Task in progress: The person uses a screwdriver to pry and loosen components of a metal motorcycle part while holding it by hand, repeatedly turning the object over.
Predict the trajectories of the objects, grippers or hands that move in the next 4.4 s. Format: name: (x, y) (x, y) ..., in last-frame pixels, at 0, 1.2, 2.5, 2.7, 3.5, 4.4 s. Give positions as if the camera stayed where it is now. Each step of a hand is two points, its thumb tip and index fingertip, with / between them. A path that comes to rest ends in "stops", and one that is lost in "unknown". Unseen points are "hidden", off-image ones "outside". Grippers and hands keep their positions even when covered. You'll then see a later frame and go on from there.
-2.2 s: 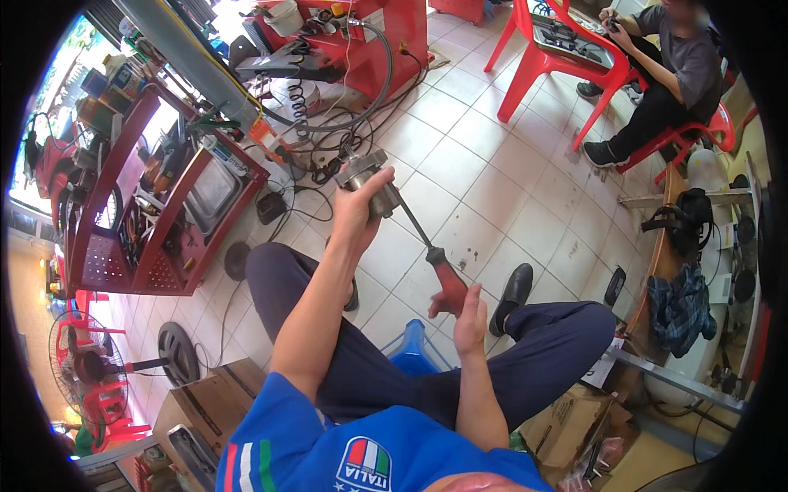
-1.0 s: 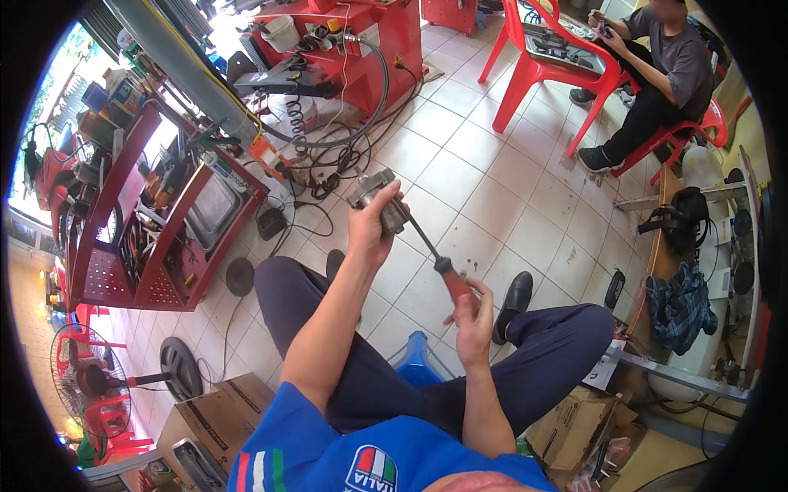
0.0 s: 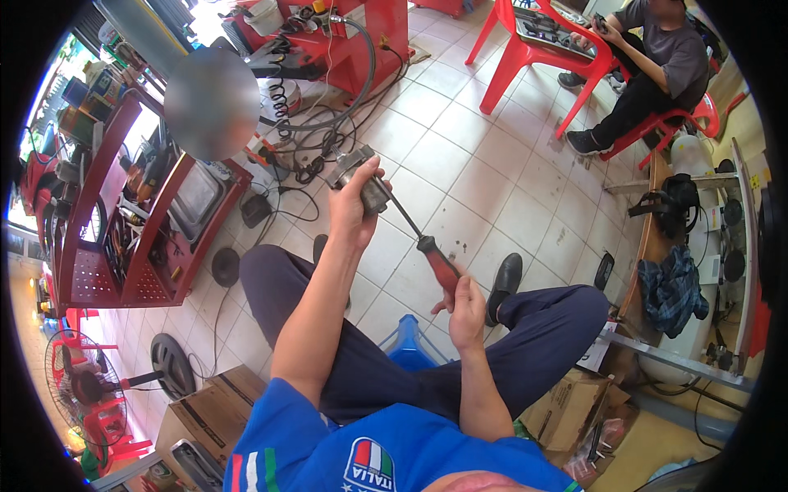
metal starter motor: (363, 181) (363, 183) (400, 181) (397, 183) stops
long screwdriver with red and black handle: (425, 242) (425, 248) (445, 258) (439, 265) stops
left hand: (374, 160)/(370, 161) (353, 154)/(365, 160) (359, 134)/(405, 153) (354, 135)/(396, 154) (352, 137)/(403, 150) (356, 136)/(398, 156)
right hand: (464, 276)/(442, 274) (440, 282)/(444, 267) (440, 285)/(457, 270) (434, 294)/(430, 281) (428, 298)/(433, 274) (430, 294)/(438, 272)

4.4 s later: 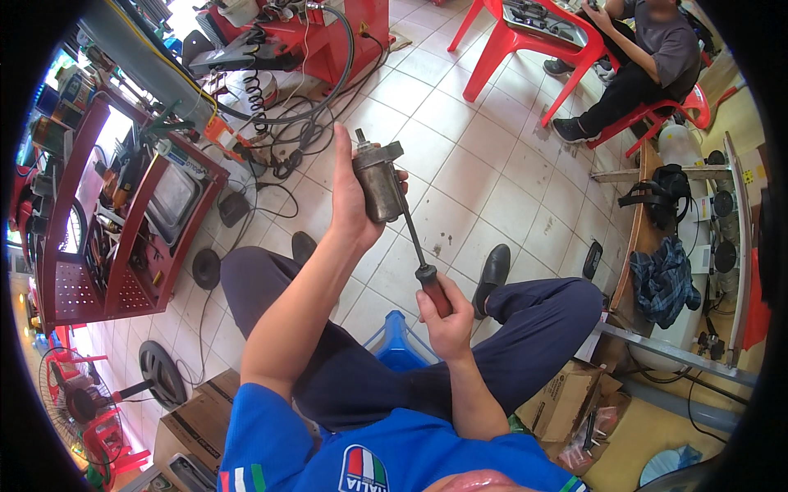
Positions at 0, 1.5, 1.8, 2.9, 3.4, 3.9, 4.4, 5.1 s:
metal starter motor: (378, 182) (378, 182) (380, 184) (416, 175) (423, 180) (426, 175) (381, 170) (382, 181)
long screwdriver with red and black handle: (425, 269) (423, 270) (418, 275) (463, 205) (476, 195) (478, 173) (476, 212) (467, 234)
left hand: (334, 128)/(380, 148) (325, 130)/(376, 152) (325, 131)/(382, 150) (335, 134)/(390, 150) (384, 125)/(399, 139) (411, 137)/(420, 146) (346, 118)/(380, 139) (351, 118)/(379, 139)
right hand: (419, 295)/(426, 271) (422, 289)/(421, 281) (411, 298)/(410, 297) (427, 194)/(434, 183) (456, 185)/(439, 189) (459, 169)/(445, 186) (470, 218)/(464, 231) (459, 248)/(456, 242)

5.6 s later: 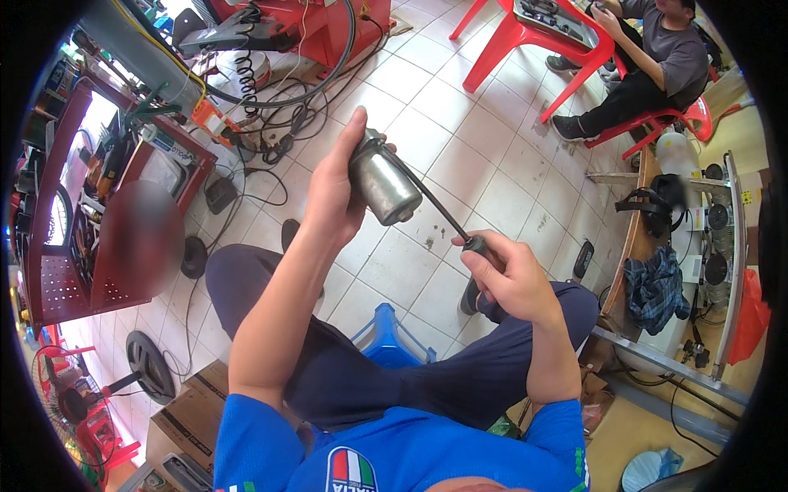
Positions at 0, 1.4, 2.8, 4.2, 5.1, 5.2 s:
metal starter motor: (384, 181) (356, 192) (353, 185) (347, 182) (352, 186) (353, 185)
long screwdriver with red and black handle: (472, 242) (417, 289) (429, 290) (425, 279) stops
left hand: (358, 112)/(379, 136) (355, 127)/(370, 137) (342, 115)/(363, 131) (342, 123)/(349, 129) (345, 122)/(359, 128) (348, 122)/(357, 130)
right hand: (467, 256)/(460, 244) (417, 339)/(385, 326) (456, 357)/(408, 340) (430, 334)/(394, 313) (423, 328)/(398, 316) (416, 321)/(396, 306)

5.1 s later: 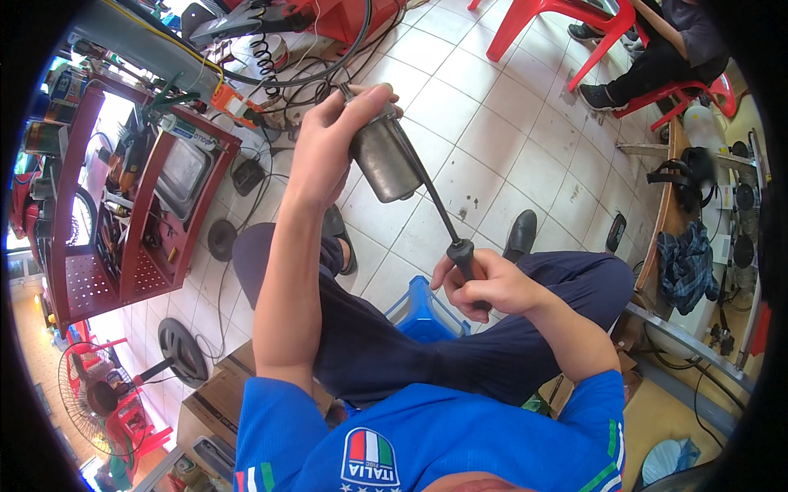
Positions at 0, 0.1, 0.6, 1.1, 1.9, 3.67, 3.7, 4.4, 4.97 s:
metal starter motor: (383, 153) (384, 151) (367, 137) (372, 140) (364, 130) (439, 164) (435, 160) (400, 133) (401, 131)
long screwdriver with red and black handle: (458, 246) (457, 244) (458, 207) (450, 215) (472, 192) (506, 174) (505, 176) (475, 219) (474, 217)
left hand: (371, 87)/(386, 95) (374, 88)/(384, 97) (361, 79)/(359, 91) (371, 81)/(365, 93) (333, 70)/(350, 83) (386, 110)/(447, 133) (380, 109)/(442, 131) (334, 87)/(402, 99) (336, 87)/(404, 98)
right hand: (460, 298)/(434, 286) (452, 291)/(432, 276) (473, 250)/(462, 199) (462, 270)/(449, 225) (481, 224)/(486, 186) (485, 178)/(487, 197) (485, 178)/(485, 198) (469, 225)/(481, 248) (468, 223)/(476, 245)

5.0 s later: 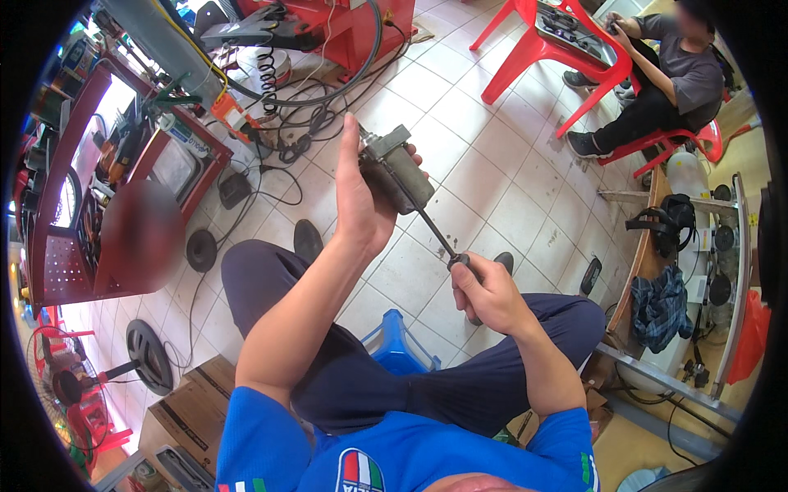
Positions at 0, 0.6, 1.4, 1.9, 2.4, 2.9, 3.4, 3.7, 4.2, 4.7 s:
metal starter motor: (396, 171) (400, 170) (414, 182) (416, 177) (400, 171) (403, 179) (403, 175) (387, 162) (390, 154) (376, 147)
long screwdriver with red and black handle: (457, 260) (457, 259) (438, 287) (440, 280) (434, 256) (424, 271) (422, 270) (427, 250) (430, 250) (434, 238)
left hand: (342, 120)/(403, 138) (349, 120)/(408, 139) (391, 131)/(429, 148) (391, 126)/(430, 145) (388, 127)/(391, 134) (412, 145)/(390, 144) (416, 151)/(391, 144) (391, 134)/(375, 129) (379, 119)/(387, 127) (362, 113)/(381, 121)
right hand: (450, 265)/(456, 286) (449, 267)/(454, 284) (426, 312)/(415, 325) (428, 303)/(420, 313) (433, 292)/(432, 277) (413, 315)/(410, 294) (403, 313)/(404, 296) (426, 286)/(441, 251) (427, 295)/(441, 259) (430, 279)/(438, 256)

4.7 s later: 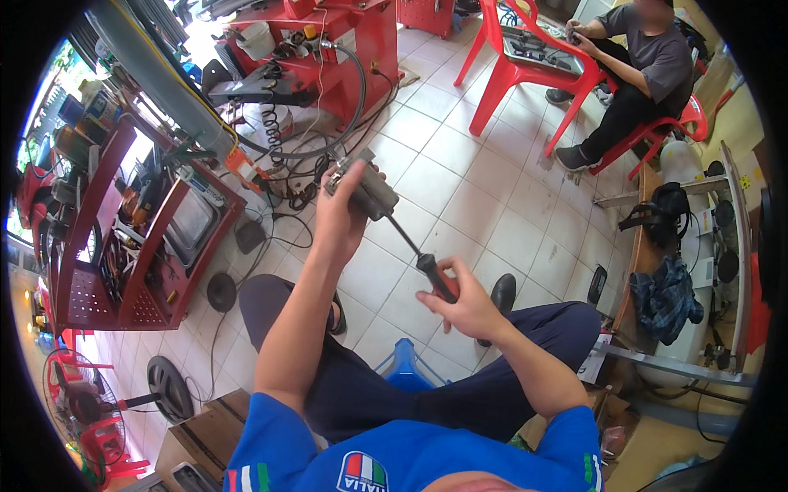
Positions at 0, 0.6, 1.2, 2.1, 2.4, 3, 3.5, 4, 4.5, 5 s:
metal starter motor: (366, 187) (353, 139) (362, 164) (374, 164) (370, 164) (412, 194) (428, 195) stops
long screwdriver with red and black handle: (424, 260) (479, 171) (437, 223) (442, 232) (442, 228) (476, 205) (469, 201) (480, 200) (454, 213) (451, 215)
left hand: (350, 160)/(368, 165) (327, 105)/(354, 110) (323, 133)/(367, 134) (336, 129)/(381, 133) (331, 134)/(370, 135) (389, 155)/(421, 160) (413, 157)/(444, 166) (409, 154)/(437, 166) (407, 157)/(415, 175) (406, 156)/(415, 176)
right hand: (421, 295)/(429, 276) (465, 206)/(465, 210) (437, 239)/(440, 256) (443, 247)/(447, 266) (441, 243)/(446, 256) (450, 209)/(444, 182) (453, 207)/(443, 184) (458, 206)/(449, 184) (439, 221)/(436, 184) (436, 222)/(438, 181)

